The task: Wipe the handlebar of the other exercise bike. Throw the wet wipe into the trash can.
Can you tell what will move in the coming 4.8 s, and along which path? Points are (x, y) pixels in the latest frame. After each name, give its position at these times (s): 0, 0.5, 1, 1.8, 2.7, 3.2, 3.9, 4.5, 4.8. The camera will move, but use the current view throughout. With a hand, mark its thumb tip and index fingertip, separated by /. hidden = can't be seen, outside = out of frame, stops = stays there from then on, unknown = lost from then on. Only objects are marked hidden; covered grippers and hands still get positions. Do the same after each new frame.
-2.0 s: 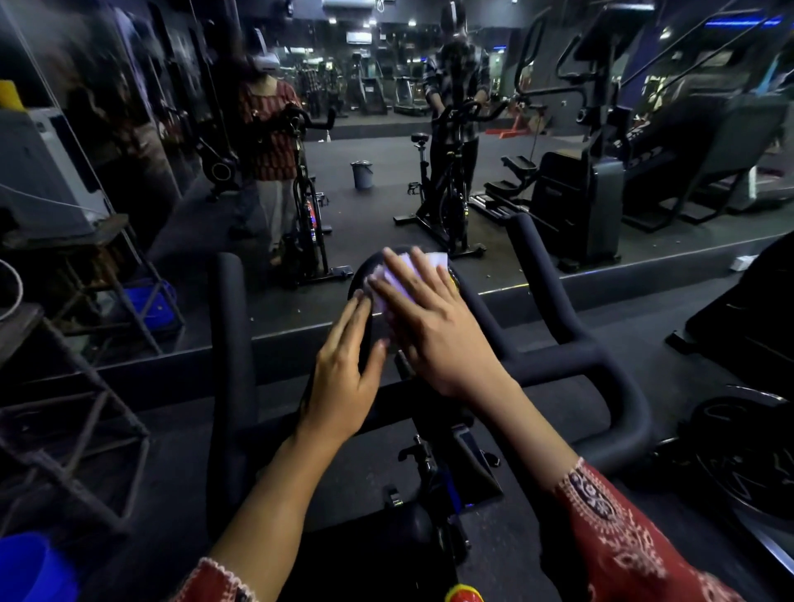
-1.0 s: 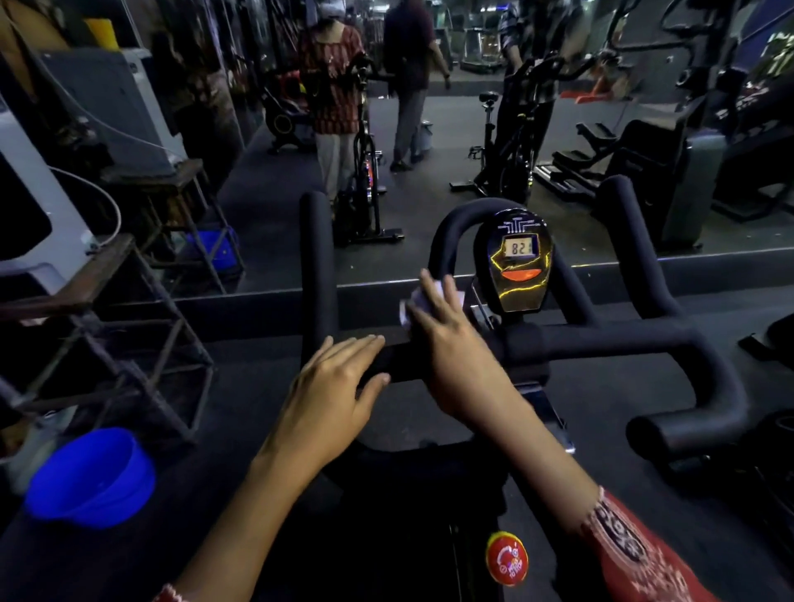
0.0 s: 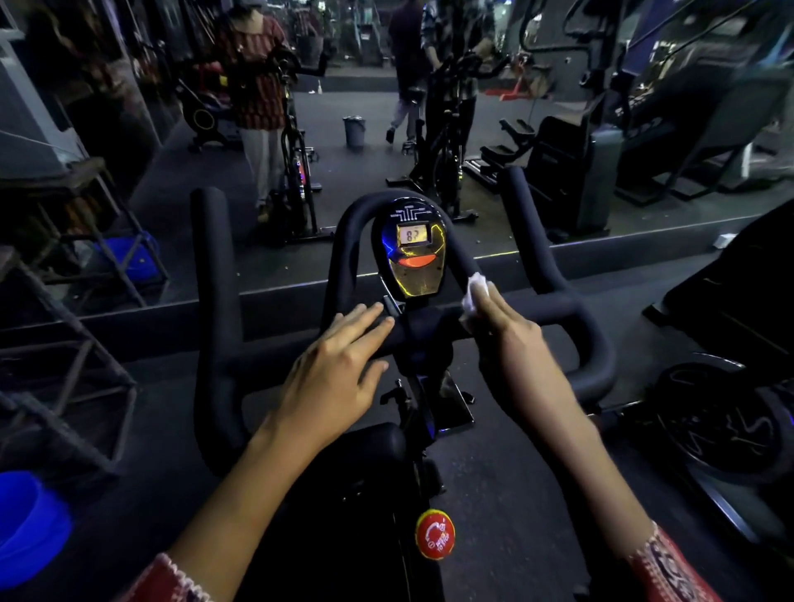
white wet wipe: (474, 298) (463, 294) (441, 187) (406, 197) (456, 242) (482, 271) (399, 339) (356, 350) (474, 512)
left hand: (373, 371)/(381, 322) (382, 375)/(392, 324) (348, 290)/(346, 262) (388, 201)/(388, 184) (459, 211)/(451, 215) (474, 295)/(471, 269) (346, 367)/(350, 326) (344, 359)/(356, 321) (426, 490)/(448, 460)
right hand: (478, 328)/(461, 284) (464, 346)/(453, 296) (453, 231)/(441, 179) (408, 204)/(406, 195) (458, 242)/(464, 244) (487, 307)/(474, 265) (413, 364)/(396, 303) (379, 379)/(364, 336) (478, 540)/(484, 506)

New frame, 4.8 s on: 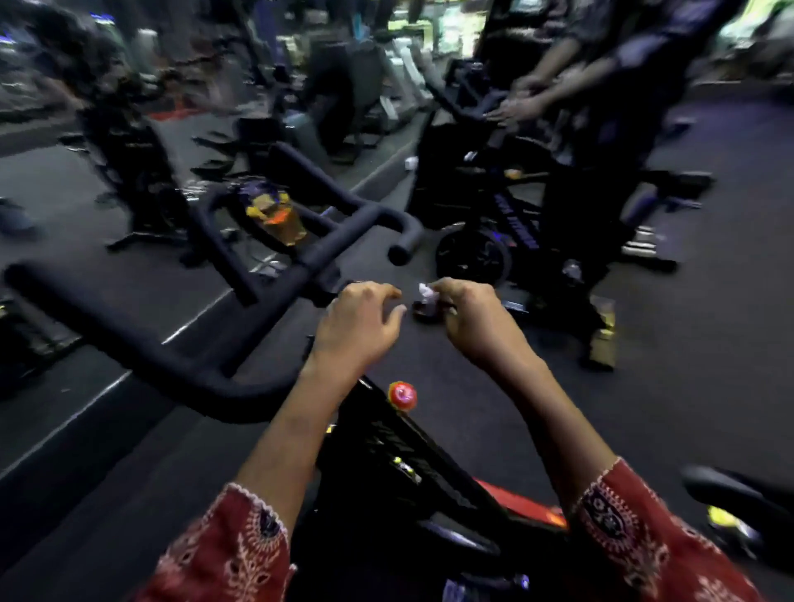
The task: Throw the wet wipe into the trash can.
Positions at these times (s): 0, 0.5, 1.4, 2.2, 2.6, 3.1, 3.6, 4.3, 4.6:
white wet wipe: (427, 295) outside hidden outside outside outside outside outside outside
left hand: (401, 305)/(398, 290) outside outside outside outside outside outside outside outside
right hand: (437, 297)/(428, 294) outside unknown

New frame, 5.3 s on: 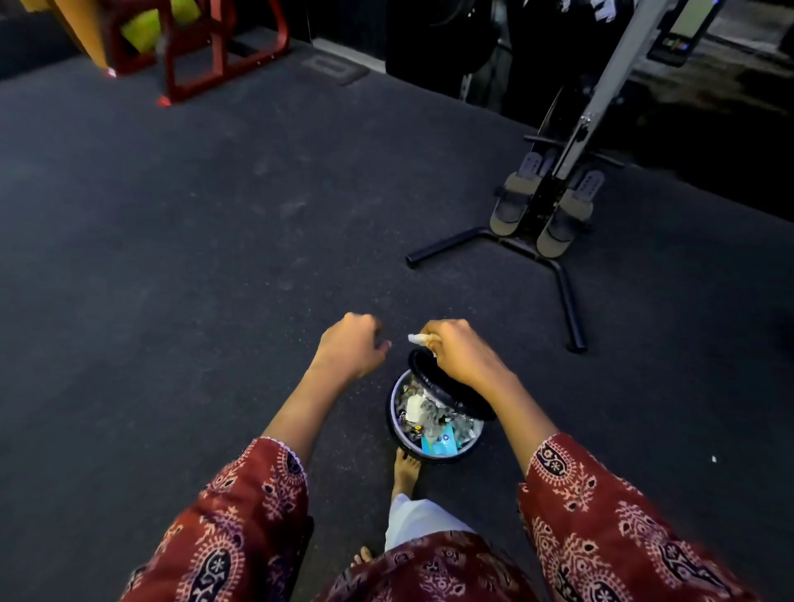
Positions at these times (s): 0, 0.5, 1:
white wet wipe: (421, 339) (453, 363) (453, 366)
left hand: (387, 337)/(374, 330) (418, 347)/(410, 350) (428, 355)/(420, 355)
right hand: (444, 343)/(428, 343) (470, 366)/(457, 359) (467, 385)/(459, 366)

